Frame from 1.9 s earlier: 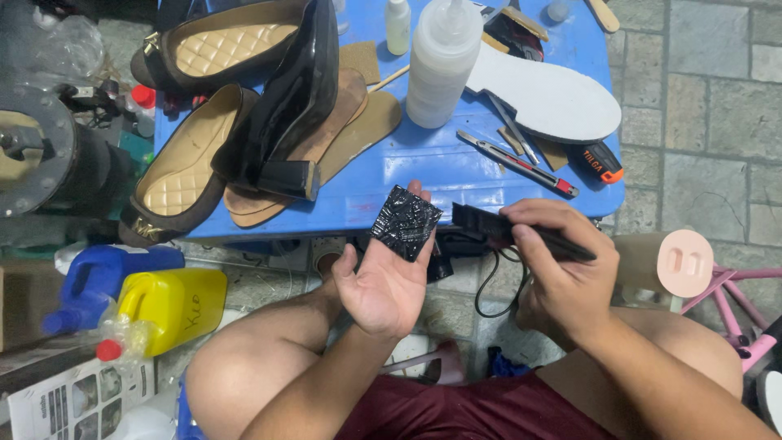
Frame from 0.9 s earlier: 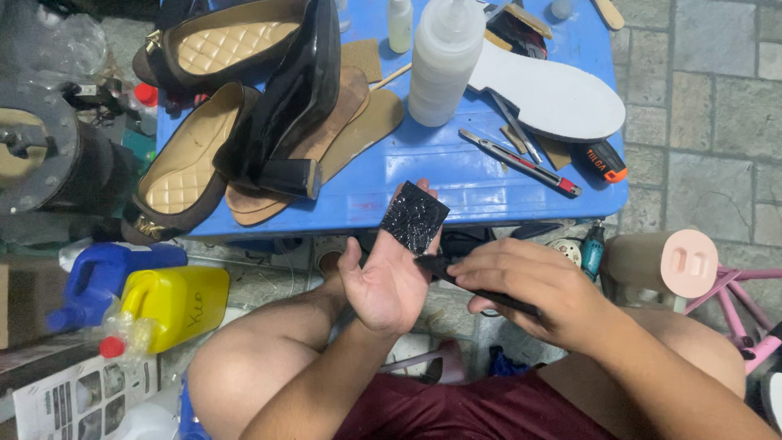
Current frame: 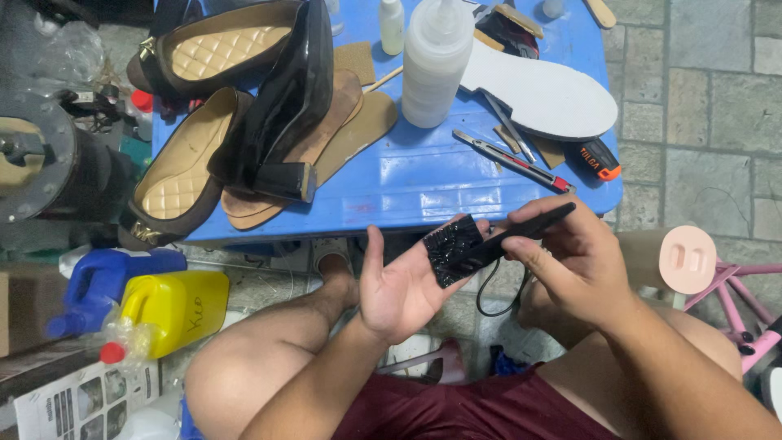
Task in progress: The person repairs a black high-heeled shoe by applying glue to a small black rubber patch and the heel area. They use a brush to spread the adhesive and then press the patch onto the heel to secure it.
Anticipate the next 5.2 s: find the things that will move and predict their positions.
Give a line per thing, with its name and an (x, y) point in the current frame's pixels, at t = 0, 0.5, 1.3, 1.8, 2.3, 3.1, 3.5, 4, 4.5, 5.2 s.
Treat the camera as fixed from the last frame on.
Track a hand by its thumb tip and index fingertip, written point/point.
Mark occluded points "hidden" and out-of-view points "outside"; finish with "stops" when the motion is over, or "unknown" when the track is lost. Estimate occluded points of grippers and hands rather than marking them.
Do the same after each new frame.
square black rubber patch: (453, 248) (469, 265) (462, 253) (454, 245) (444, 242) (423, 223) (423, 222) (425, 220) (448, 226) (440, 231)
black flat brush: (513, 235) (522, 218) (516, 213) (545, 200) (518, 220) (535, 213) (483, 271) (474, 272) (503, 258) (512, 237)
left hand: (364, 222)/(466, 217) (377, 221)/(483, 232) (369, 218)/(472, 222) (361, 220)/(464, 217) (354, 223)/(456, 208) (334, 236)/(420, 187) (343, 252)/(406, 180) (348, 257)/(403, 179) (371, 242)/(420, 191) (370, 251)/(428, 194)
right hand: (515, 248)/(519, 219) (525, 223)/(533, 200) (523, 215)/(530, 196) (551, 200)/(564, 186) (533, 216)/(549, 202) (542, 211)/(562, 204) (470, 262)/(456, 254) (469, 252)/(451, 238) (502, 235)/(477, 219) (518, 238)/(508, 223)

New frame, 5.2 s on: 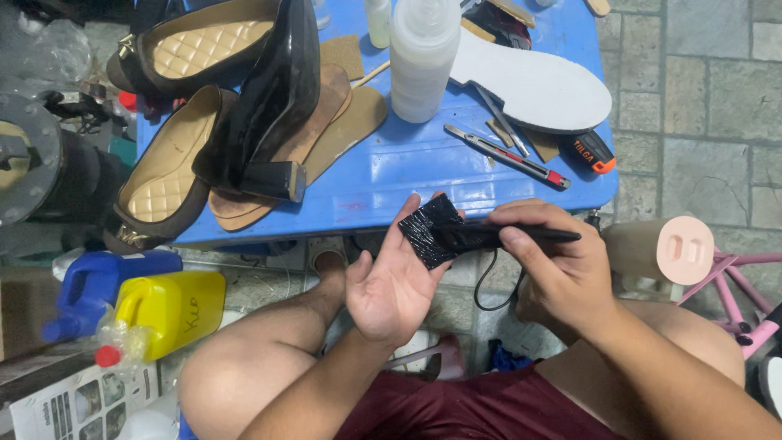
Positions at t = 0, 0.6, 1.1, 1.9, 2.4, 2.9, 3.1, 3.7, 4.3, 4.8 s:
square black rubber patch: (433, 231) (438, 234) (430, 230) (415, 220) (413, 220) (447, 244) (427, 226) (412, 176) (381, 186) (381, 186)
black flat brush: (506, 235) (547, 199) (516, 225) (509, 229) (518, 228) (531, 206) (593, 183) (597, 183) (613, 187) (548, 200)
black high-heeled shoe: (268, 105) (268, 105) (268, 105) (268, 105) (268, 105) (268, 105) (268, 105) (268, 105) (268, 105) (236, 79)
left hand: (361, 254)/(420, 193) (370, 251)/(429, 196) (366, 251)/(425, 194) (344, 253)/(403, 184) (340, 255)/(398, 186) (379, 239)/(440, 205) (385, 209)/(415, 180) (420, 141)/(369, 105) (211, 149)/(193, 129) (257, 127)/(193, 95)
right hand: (512, 235)/(501, 220) (551, 196)/(539, 188) (529, 213)/(517, 205) (523, 223)/(512, 213) (522, 222)/(515, 216) (548, 196)/(544, 189) (628, 166)/(612, 174) (646, 155)/(614, 172) (662, 163)/(632, 171) (574, 180)/(553, 182)

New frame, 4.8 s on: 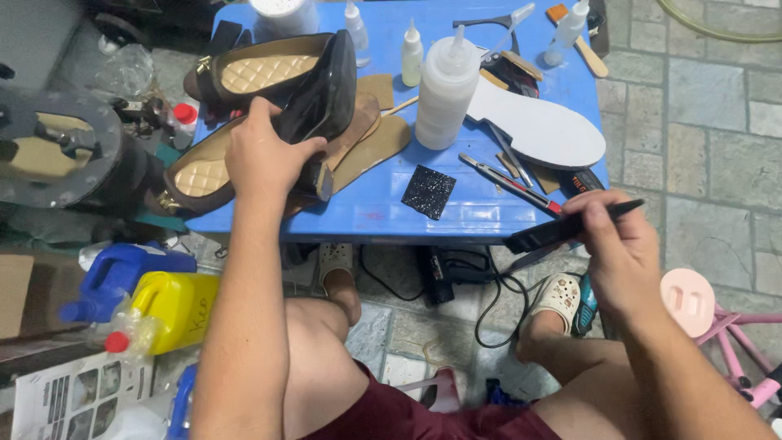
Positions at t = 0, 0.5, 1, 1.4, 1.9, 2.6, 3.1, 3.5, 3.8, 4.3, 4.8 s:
black flat brush: (572, 225) (527, 249) (493, 274) (486, 283) (479, 286) (475, 288) (474, 293) (473, 292) (469, 299) (473, 174) (470, 161)
black high-heeled shoe: (314, 108) (303, 95) (370, 191) (380, 202) (380, 204) (384, 207) (388, 211) (387, 213) (368, 217) (333, 214) (338, 206)
left hand: (321, 148)/(275, 118) (316, 141)/(278, 133) (392, 231)/(369, 219) (398, 244)/(378, 225) (394, 241)/(378, 231) (395, 243)/(381, 231) (397, 249)/(382, 232) (400, 251)/(379, 233) (402, 257)/(377, 229) (354, 238)/(359, 217) (359, 231)/(357, 216)
right hand: (595, 208)/(576, 210) (529, 236)/(516, 243) (462, 290)/(449, 249) (453, 299)/(439, 264) (448, 303)/(433, 267) (448, 303)/(434, 275) (443, 306)/(433, 284) (435, 314)/(434, 285) (433, 335)/(424, 290) (542, 98)/(448, 121) (511, 79)/(472, 86)

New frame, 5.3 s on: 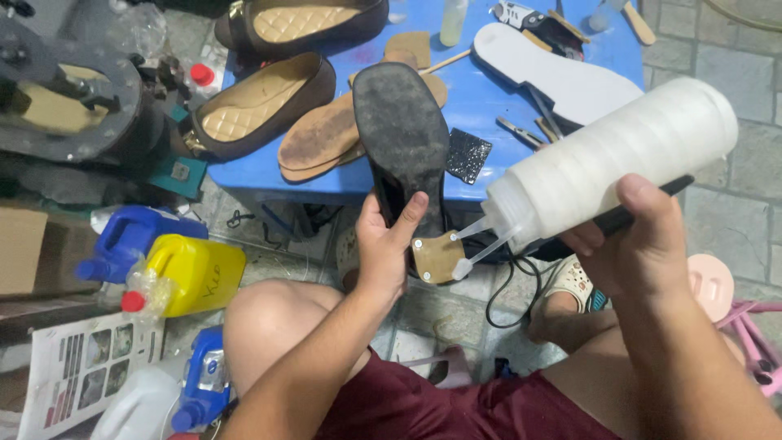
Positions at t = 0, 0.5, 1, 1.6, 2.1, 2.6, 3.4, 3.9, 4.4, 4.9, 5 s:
black flat brush: (605, 221) (618, 232) (626, 229) (635, 227) (636, 241) (632, 241) (541, 248) (518, 232) (526, 205) (517, 225) (508, 263)
black high-heeled shoe: (407, 164) (417, 160) (424, 167) (417, 167) (412, 169) (419, 171) (405, 166) (386, 156) (379, 159) (384, 171) (387, 171)
large white squeeze glue bottle: (611, 163) (629, 168) (604, 175) (614, 174) (614, 189) (610, 188) (541, 194) (530, 166) (559, 137) (569, 129) (569, 129)
left hand: (419, 199)/(411, 185) (434, 192)/(423, 178) (439, 198)/(427, 184) (431, 197)/(421, 182) (427, 197)/(418, 183) (433, 200)/(422, 183) (413, 192)/(411, 180) (392, 182)/(396, 168) (387, 187)/(388, 169) (393, 196)/(391, 175) (397, 197)/(395, 181)
right hand: (635, 183)/(582, 171) (624, 205)/(587, 182) (595, 213)/(581, 174) (600, 211)/(591, 185) (602, 224)/(593, 200) (597, 225)/(586, 202) (576, 185)/(528, 191) (583, 159)/(520, 159) (580, 147)/(525, 139) (592, 168)/(511, 169) (556, 205)/(505, 203)

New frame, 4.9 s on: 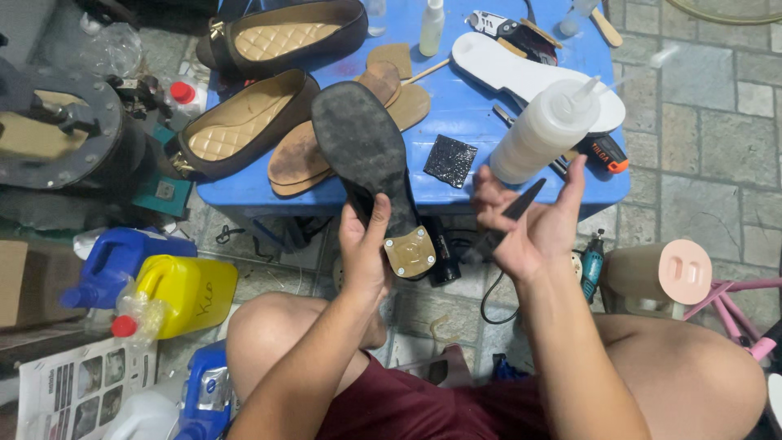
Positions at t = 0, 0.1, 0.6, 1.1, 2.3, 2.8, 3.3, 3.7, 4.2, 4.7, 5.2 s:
black flat brush: (505, 221) (498, 259) (543, 257) (512, 258) (543, 244) (572, 240) (569, 251) (579, 243) (562, 261) (520, 277) (499, 281)
black high-heeled shoe: (370, 174) (373, 174) (400, 194) (403, 196) (375, 203) (366, 212) (364, 227) (360, 230) (360, 230) (359, 229) (366, 233)
left hand: (380, 198)/(378, 178) (385, 199)/(382, 183) (419, 229)/(398, 199) (423, 229)/(401, 197) (419, 228)/(400, 207) (414, 225)/(398, 206) (417, 231)/(384, 196) (414, 231)/(386, 197) (411, 229)/(388, 204) (406, 228)/(391, 216) (414, 235)/(391, 215)
right hand: (574, 161)/(496, 166) (542, 199)/(492, 200) (541, 262)/(544, 243) (504, 262)/(509, 245) (527, 246)/(542, 233) (555, 240)/(572, 230) (562, 248)/(580, 242) (568, 237)/(585, 233) (539, 256)/(561, 242) (503, 284)/(508, 261) (481, 277)/(492, 262)

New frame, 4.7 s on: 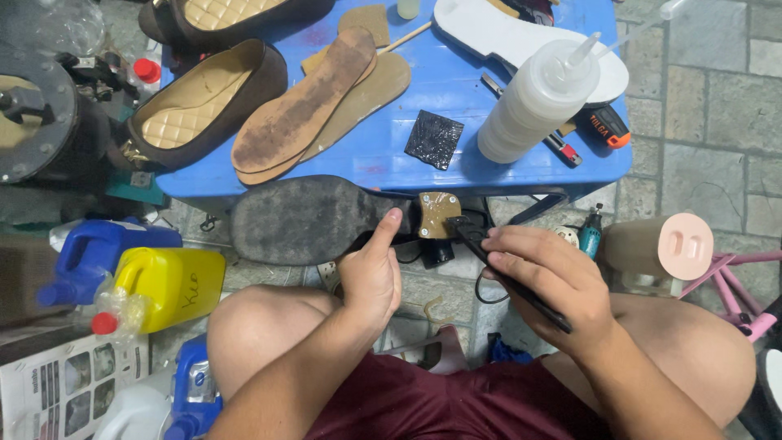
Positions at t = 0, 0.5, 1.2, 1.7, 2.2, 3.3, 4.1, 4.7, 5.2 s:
black flat brush: (508, 273) (486, 277) (488, 271) (508, 274) (513, 259) (535, 227) (506, 244) (527, 237) (531, 232)
black high-heeled shoe: (342, 219) (349, 223) (359, 239) (353, 240) (369, 252) (394, 200) (389, 199) (379, 198) (371, 193)
left hand: (392, 217)/(376, 204) (401, 225)/(376, 204) (409, 229)/(403, 229) (402, 230)/(397, 224) (411, 237)/(390, 207) (426, 242)/(427, 208) (424, 239)/(425, 209) (418, 237)/(421, 207) (414, 231)/(412, 202)
right hand: (491, 280)/(494, 257) (467, 273)/(477, 258) (468, 263)/(482, 250) (479, 263)/(494, 248) (489, 246)/(501, 235) (522, 232)/(540, 211) (500, 252)/(512, 230) (518, 241)/(537, 220) (523, 232)/(539, 217)

